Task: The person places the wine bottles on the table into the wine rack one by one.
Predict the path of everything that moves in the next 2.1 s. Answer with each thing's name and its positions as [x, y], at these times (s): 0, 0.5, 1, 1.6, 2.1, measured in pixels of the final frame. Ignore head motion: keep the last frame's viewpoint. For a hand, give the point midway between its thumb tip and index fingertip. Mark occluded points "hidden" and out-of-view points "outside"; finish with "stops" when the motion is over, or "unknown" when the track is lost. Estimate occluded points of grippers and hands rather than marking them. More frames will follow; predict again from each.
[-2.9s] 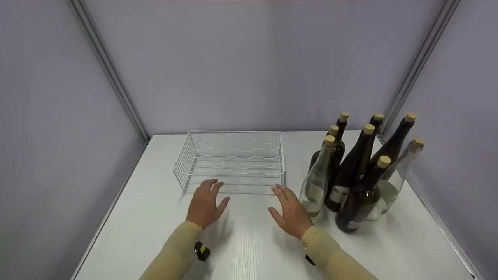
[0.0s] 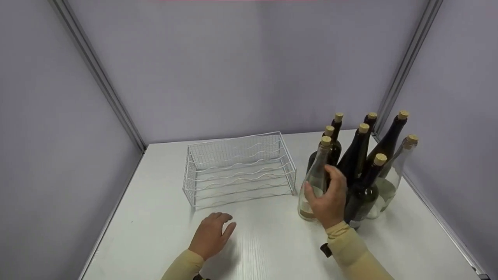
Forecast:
right hand: [313, 176] [316, 183] [313, 188] [310, 190] [307, 190]

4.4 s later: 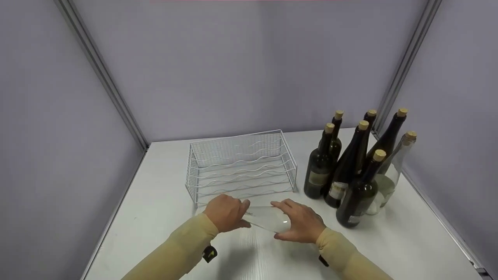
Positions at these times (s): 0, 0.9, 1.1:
clear glass wine bottle with cork: [263, 217] [258, 208] [256, 205]
left hand: [243, 220] [230, 218] [227, 217]
right hand: [271, 219] [280, 185] [286, 169]

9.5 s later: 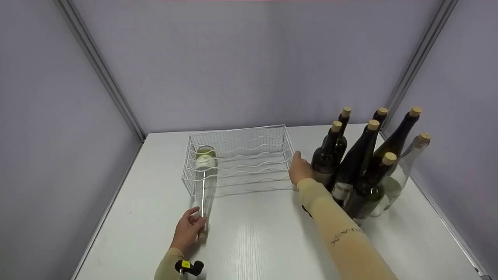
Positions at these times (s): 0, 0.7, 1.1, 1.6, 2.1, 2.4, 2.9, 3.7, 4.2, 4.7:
dark green wine bottle with cork: [366, 196] [366, 196] [366, 196] [366, 196] [366, 196] [366, 196] [366, 196] [364, 196] [357, 197] [336, 200]
left hand: [202, 212] [202, 213] [202, 213] [200, 213] [188, 212] [196, 205] [225, 216] [226, 220] [228, 216] [231, 214]
right hand: [293, 161] [293, 160] [293, 160] [291, 155] [302, 176] [316, 185] [361, 189] [363, 192] [354, 195] [333, 198]

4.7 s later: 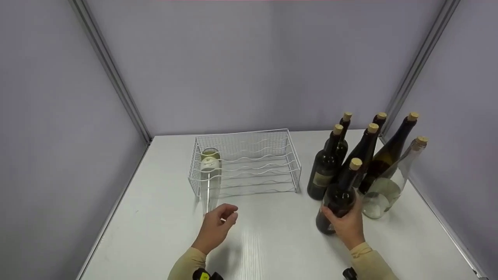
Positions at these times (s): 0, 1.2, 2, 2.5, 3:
dark green wine bottle with cork: [337, 201] [287, 194] [286, 194] [284, 192] [274, 201]
left hand: [237, 212] [245, 206] [245, 197] [235, 188] [241, 186]
right hand: [334, 199] [286, 190] [281, 198] [281, 199] [279, 209]

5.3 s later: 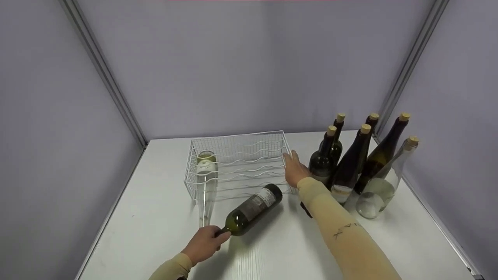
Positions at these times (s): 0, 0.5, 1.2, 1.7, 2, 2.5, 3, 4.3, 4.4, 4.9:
dark green wine bottle with cork: [246, 215] [242, 201] [235, 187] [230, 185] stops
left hand: [226, 238] [230, 228] [235, 212] [232, 208] [232, 207] [232, 203] [230, 209] stops

